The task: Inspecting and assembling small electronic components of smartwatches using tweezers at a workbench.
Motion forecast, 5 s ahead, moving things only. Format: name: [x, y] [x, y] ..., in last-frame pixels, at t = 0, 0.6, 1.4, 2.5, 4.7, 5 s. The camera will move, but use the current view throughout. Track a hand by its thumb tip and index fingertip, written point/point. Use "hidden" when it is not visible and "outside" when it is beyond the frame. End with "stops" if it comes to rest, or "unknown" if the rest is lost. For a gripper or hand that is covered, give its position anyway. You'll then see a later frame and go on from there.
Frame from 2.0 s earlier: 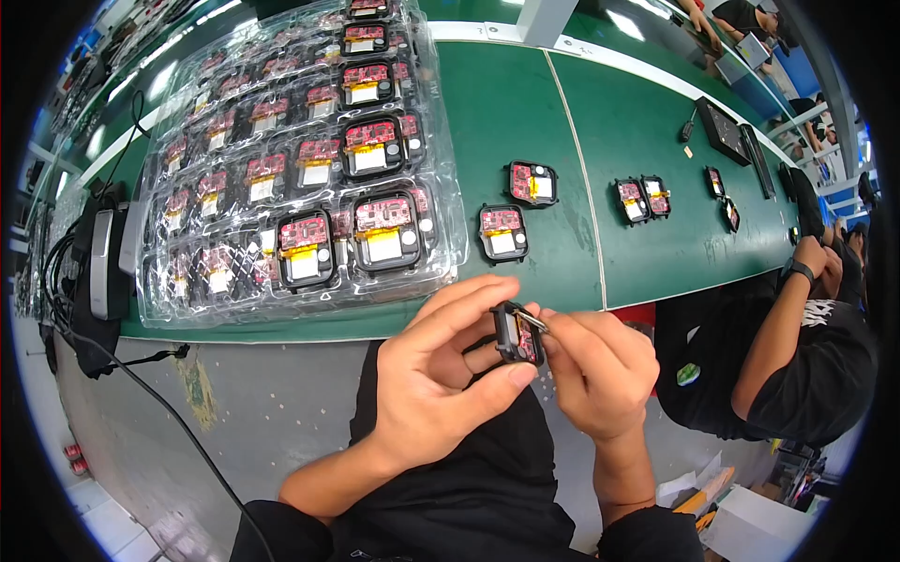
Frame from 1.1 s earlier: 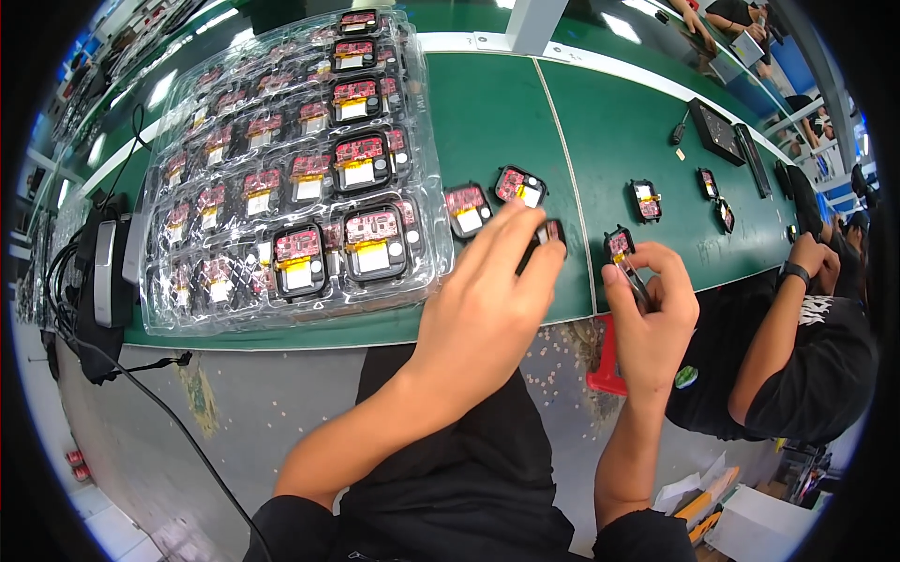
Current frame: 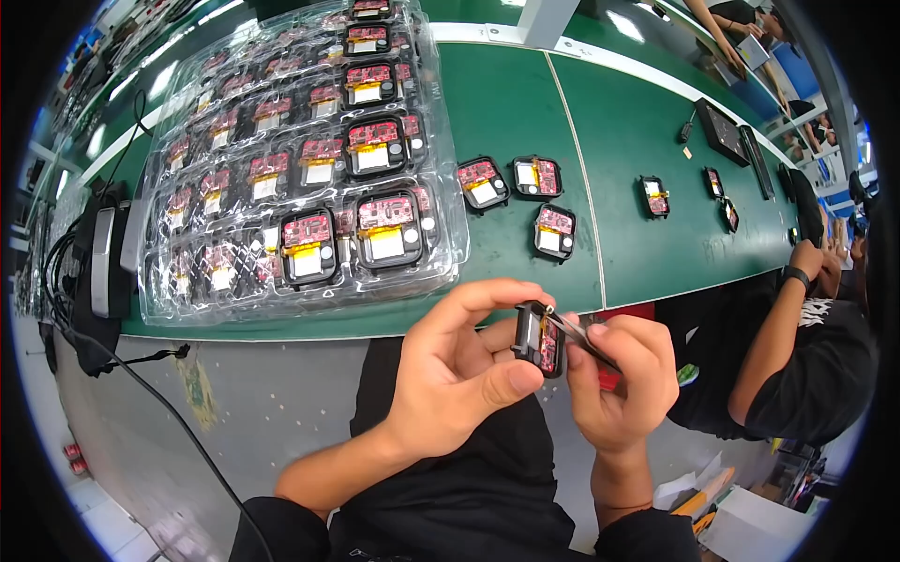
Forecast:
metal tweezers: [579, 336] [557, 327] [563, 331] [589, 365] [569, 321] [568, 324]
black smartwatch case with red circuit board: [539, 339] [528, 344] [530, 340] [534, 375] [572, 232] [572, 232]
black smartwatch case with red circuit board: [654, 197] [654, 197] [654, 197] [654, 197] [545, 334] [541, 338]
left hand: [534, 379]/[525, 280] [527, 378]/[516, 287] [529, 375]/[520, 283] [524, 440]/[523, 314] [557, 386]/[521, 279] [553, 392]/[524, 281]
right hand: [563, 343]/[586, 313] [568, 339]/[581, 326] [570, 342]/[581, 328] [579, 354]/[591, 333] [567, 329]/[582, 317] [564, 331]/[581, 320]

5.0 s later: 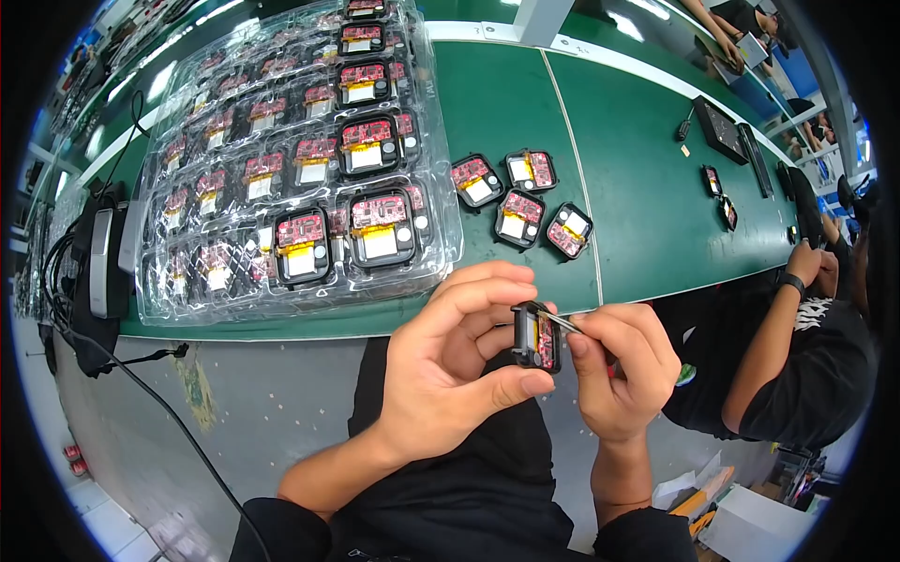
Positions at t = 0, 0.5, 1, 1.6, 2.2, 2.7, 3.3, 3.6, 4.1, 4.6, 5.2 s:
metal tweezers: [565, 323] [564, 322] [567, 323] [577, 295] [588, 263] stops
black smartwatch case with red circuit board: [520, 218] [520, 218] [520, 218] [520, 218] [520, 218] [520, 218] [522, 233] [518, 238] hidden hidden hidden
black smartwatch case with red circuit board: [475, 181] [475, 181] [475, 181] [475, 181] [475, 181] [475, 181] [475, 181] [475, 181] [497, 180] [529, 164] [527, 173]
black smartwatch case with red circuit board: [537, 337] [539, 335] [544, 336] [547, 361] [549, 339] [599, 250] [534, 226] [531, 230] [513, 175] [552, 156] [543, 167]
left hand: [549, 392]/[521, 280] [545, 382]/[529, 288] [547, 380]/[535, 287] [547, 408]/[539, 312] [549, 365]/[542, 333] [529, 391]/[518, 372] [511, 409]/[520, 397] stops
right hand: [562, 330]/[578, 319] [562, 331]/[579, 321] [562, 331]/[581, 317] [610, 295]/[620, 276] [525, 373]/[559, 278] [575, 284]/[596, 217] [523, 256]/[525, 199] [533, 260]/[523, 196] [511, 200]/[478, 153] [527, 169]/[552, 154] [534, 196]/[531, 148]

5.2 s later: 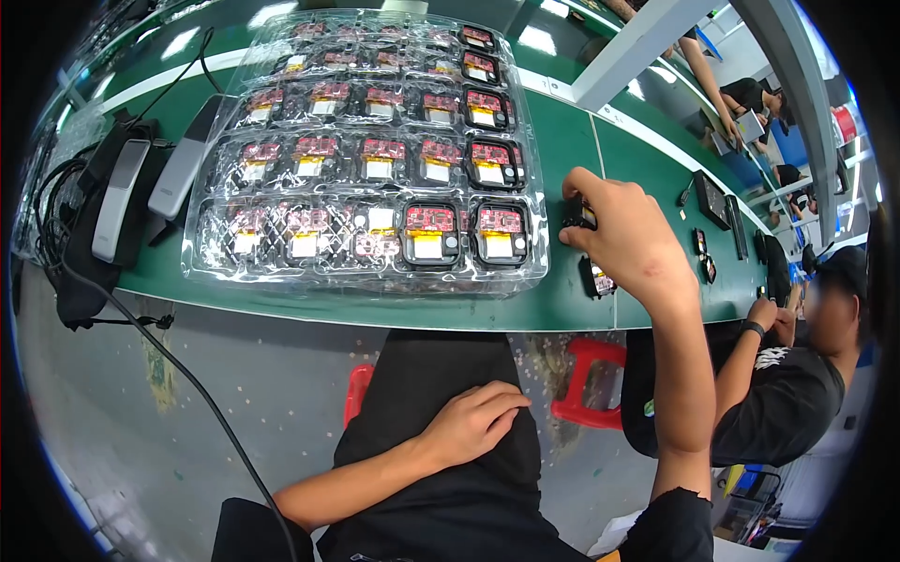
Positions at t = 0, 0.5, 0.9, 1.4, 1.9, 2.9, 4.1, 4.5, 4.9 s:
black smartwatch case with red circuit board: [578, 215] [617, 251] [616, 277] [481, 148] [505, 110] [429, 95] [433, 60] stops
black smartwatch case with red circuit board: [572, 219] [610, 255] [609, 279] [468, 149] [489, 111] [419, 99] [431, 99] stops
black smartwatch case with red circuit board: [598, 278] [598, 278] [602, 281] [454, 153] [433, 149] stops
black smartwatch case with red circuit board: [585, 212] [630, 248] [631, 278] [509, 144] [534, 107] [449, 87] [431, 23] [389, 22] [377, 25]
left hand: [514, 413]/[525, 403] [511, 413]/[522, 404] [508, 421]/[530, 415] [373, 176]/[386, 119] [430, 223]/[437, 164] [451, 251]/[445, 182] [452, 248]/[447, 182] [456, 249]/[453, 181] [448, 251]/[450, 179]
right hand: [575, 234]/[580, 196] [618, 272]/[605, 226] [613, 300]/[606, 259] [485, 178]/[478, 115] [487, 152]/[494, 84] [430, 120]/[417, 60] [418, 44]/[420, 21] [379, 28]/[391, 24] [382, 47]/[383, 38]

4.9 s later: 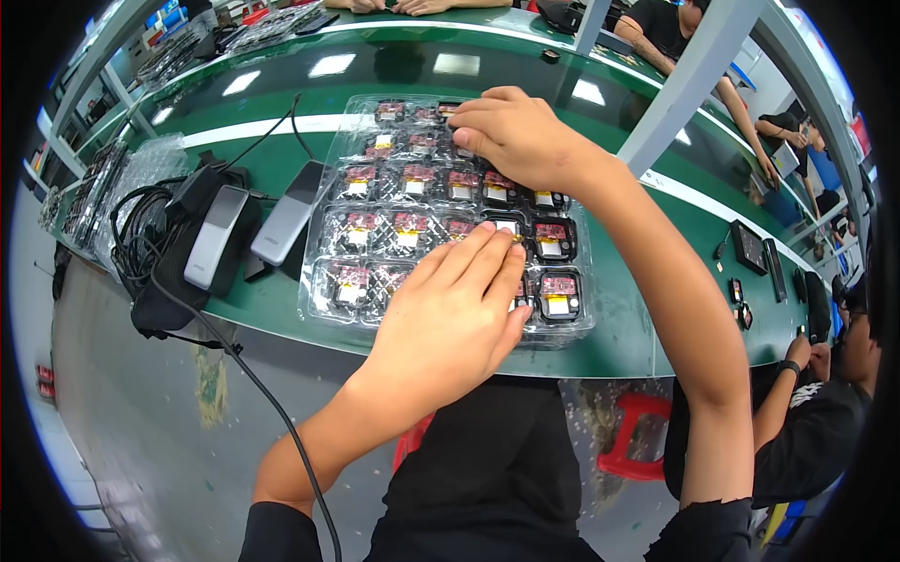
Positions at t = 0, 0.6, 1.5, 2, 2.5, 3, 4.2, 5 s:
left hand: [514, 310]/[516, 252] [491, 337]/[486, 278] [486, 330]/[479, 318] [488, 332]/[479, 321] [485, 335]/[476, 322] [491, 335]/[480, 323] [547, 479]/[554, 468] [544, 477]/[548, 466]
right hand: [456, 133]/[454, 121] [524, 255]/[505, 233] [530, 271]/[512, 238] [540, 264]/[508, 234] [545, 223]/[510, 195] [543, 220]/[506, 198] [532, 134]/[496, 116] [508, 132]/[475, 110]

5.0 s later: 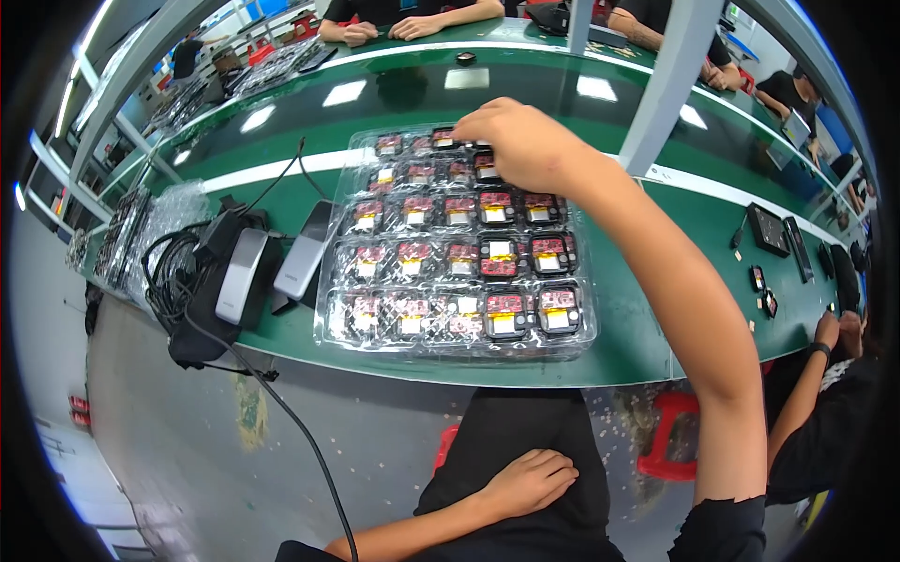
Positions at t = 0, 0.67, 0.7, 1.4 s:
black smartwatch case with red circuit board: [757, 278] [761, 278] [760, 277] [652, 240]
black smartwatch case with red circuit board: [769, 302] [733, 276] [731, 275] [681, 244]
right hand: [500, 148]/[465, 132] [735, 275]/[746, 251] [747, 281]/[759, 260] [644, 293]/[653, 245]

